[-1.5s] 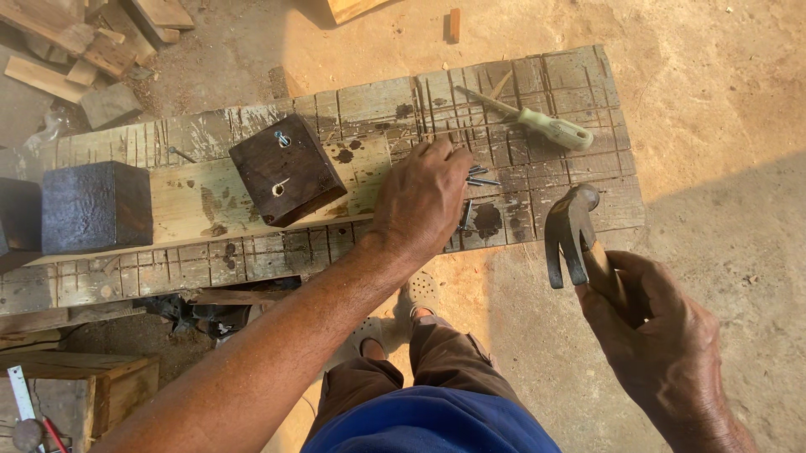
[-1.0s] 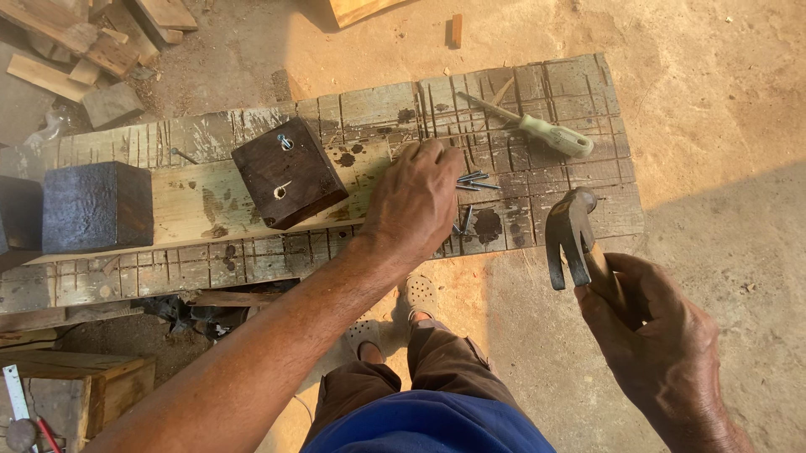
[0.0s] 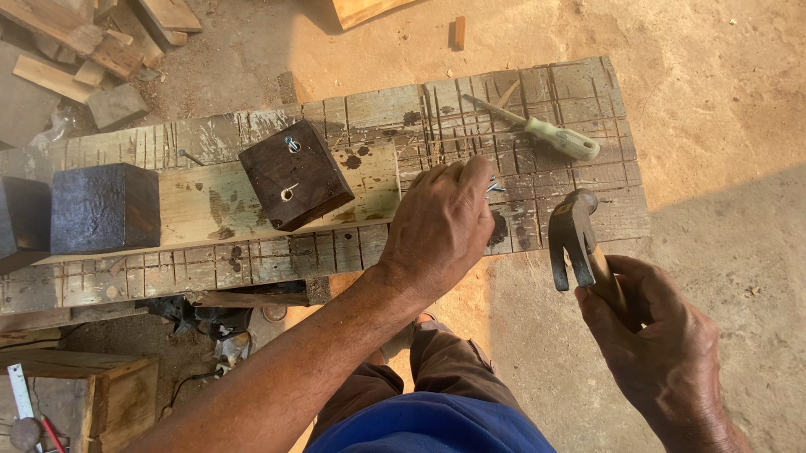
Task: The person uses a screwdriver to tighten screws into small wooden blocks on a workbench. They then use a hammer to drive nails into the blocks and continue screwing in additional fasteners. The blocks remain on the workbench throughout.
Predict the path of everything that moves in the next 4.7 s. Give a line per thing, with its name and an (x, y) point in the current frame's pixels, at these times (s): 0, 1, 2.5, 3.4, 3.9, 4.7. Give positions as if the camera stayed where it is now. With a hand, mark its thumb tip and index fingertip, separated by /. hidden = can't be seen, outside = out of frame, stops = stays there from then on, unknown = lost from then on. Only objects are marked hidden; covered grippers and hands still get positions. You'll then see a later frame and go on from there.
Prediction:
claw hammer with wooden handle: (600, 267) (534, 272) (516, 317) (520, 356) (518, 389) (509, 428)
small metal screw: hidden (224, 215) (261, 198) (272, 202) (278, 200) (296, 242)
left hand: (476, 198)/(482, 183) (204, 207)/(189, 181) (256, 199)/(255, 193) (268, 201)/(267, 197) (270, 203)/(268, 196) (297, 242)/(283, 246)
right hand: (588, 298)/(609, 270) (522, 295)/(544, 264) (503, 340)/(529, 312) (506, 379)/(531, 353) (504, 413)/(530, 390) outside/(516, 433)

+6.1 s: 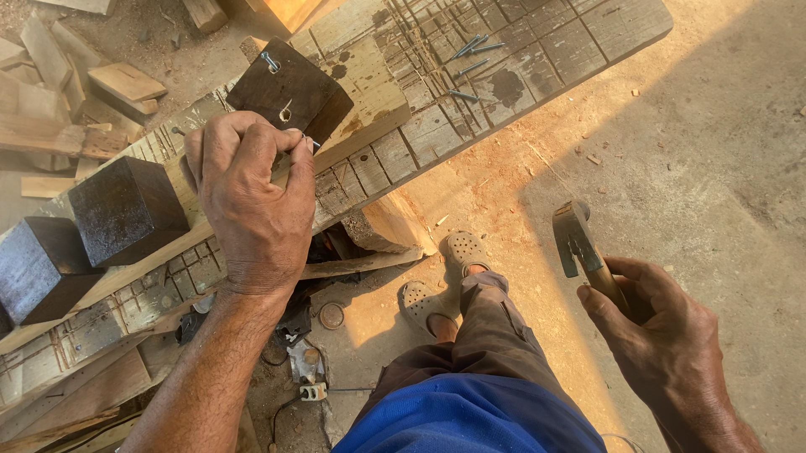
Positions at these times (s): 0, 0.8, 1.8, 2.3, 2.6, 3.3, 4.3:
small metal screw: (311, 142) (312, 144) (315, 146) (273, 114) (279, 115) stops
left hand: (311, 143)/(299, 155) (310, 145)/(298, 154) (310, 150)/(299, 150) (254, 102)/(241, 107) (270, 123)/(265, 125) (287, 123)/(270, 125) (279, 110)/(271, 118)

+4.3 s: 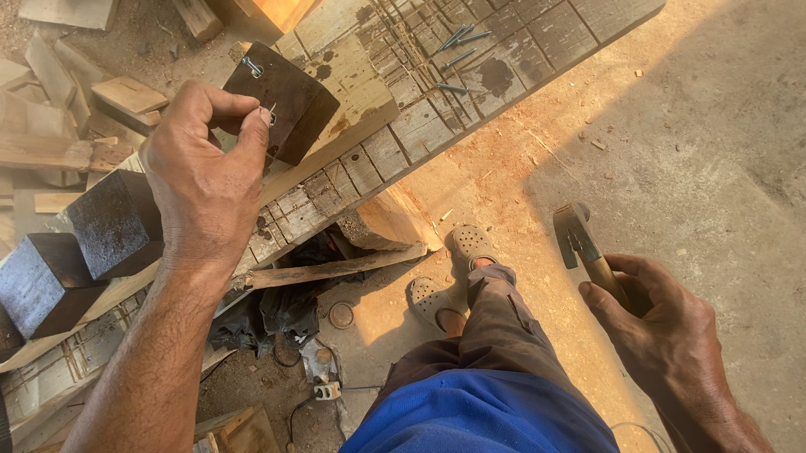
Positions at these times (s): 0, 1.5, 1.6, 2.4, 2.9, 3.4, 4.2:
left hand: (262, 108)/(254, 116) (266, 115)/(258, 119) (255, 99)/(250, 108) (231, 98)/(212, 95) (230, 100)/(212, 94) (253, 119)/(242, 125) (258, 118)/(252, 121)

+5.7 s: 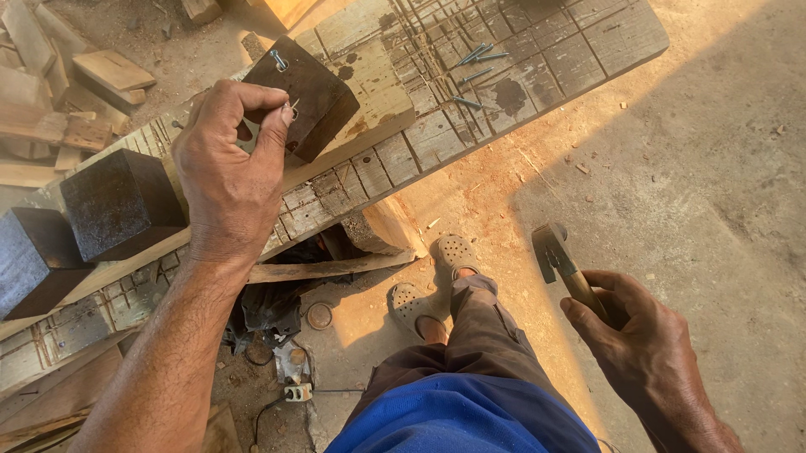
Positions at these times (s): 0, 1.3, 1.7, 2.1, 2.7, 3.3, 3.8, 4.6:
claw hammer with wooden handle: (576, 282) (564, 192) (324, 114) (313, 95) (408, 106) (338, 88) (307, 85) (586, 174)
left hand: (285, 106)/(280, 111) (278, 110)/(234, 65) (266, 105)/(225, 70) (268, 109)/(226, 82) (268, 126)/(258, 114) (270, 109)/(262, 115) (274, 112)/(267, 121) (248, 162)/(221, 137)
right hand: (567, 310)/(585, 288) (552, 206)/(550, 124) (338, 143)/(267, 37) (329, 135)/(267, 26) (393, 126)/(374, 26) (358, 134)/(324, 46) (337, 132)/(277, 42) (577, 215)/(599, 196)

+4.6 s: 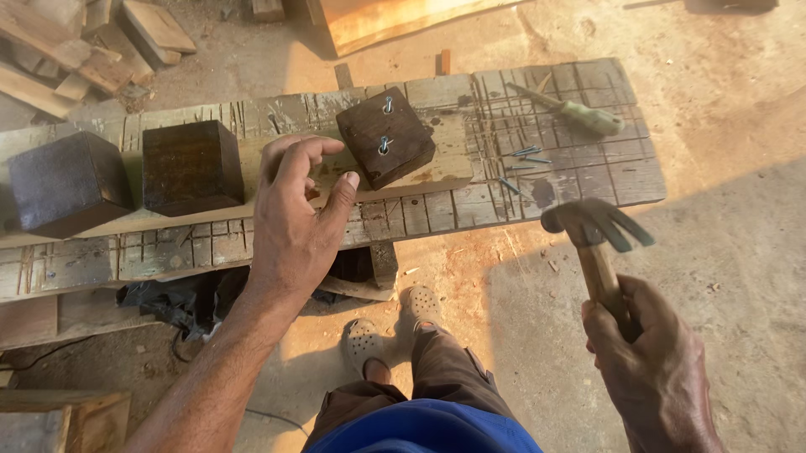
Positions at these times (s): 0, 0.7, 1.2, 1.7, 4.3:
claw hammer with wooden handle: (601, 277) (619, 187) (523, 122) (568, 202) hidden
left hand: (356, 178)/(340, 151) (391, 170)/(344, 140) (379, 289)/(340, 277) (412, 304)/(402, 299) unknown
right hand: (589, 307)/(604, 297) (619, 234)/(629, 199) (561, 158)/(557, 124) (595, 244)/(596, 202) (580, 141)/(606, 110)

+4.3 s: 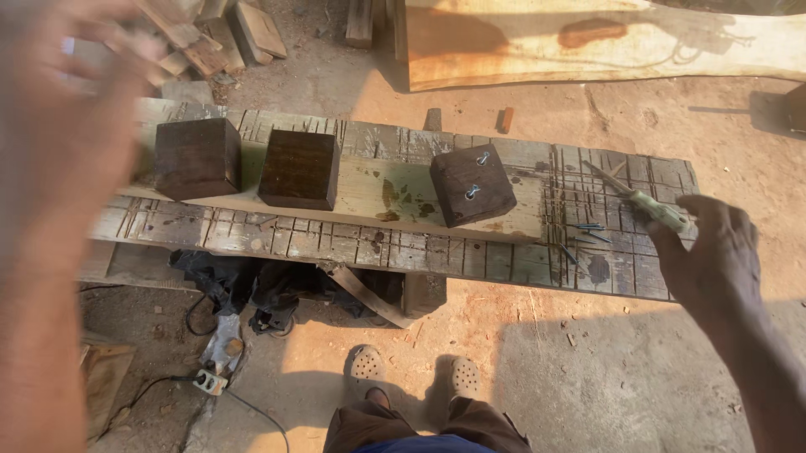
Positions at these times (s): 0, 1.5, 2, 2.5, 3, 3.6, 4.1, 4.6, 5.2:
screwdriver with pale green handle: (640, 200) (537, 131) (556, 125) (593, 137) (651, 216) (623, 295) (577, 309) (578, 283) (554, 264)
dark wooden block with two holes: (472, 185) (472, 185) (472, 185) (477, 186) (467, 189) (523, 194) (509, 199) (504, 198) (499, 197)
right hand: (649, 231)/(681, 209) (556, 146)/(545, 124) (580, 135)/(571, 112) (616, 143)/(604, 121) (693, 219)/(681, 219) (657, 316)/(635, 302) (603, 332)/(593, 313) (592, 303)/(591, 291) (570, 283)/(569, 273)

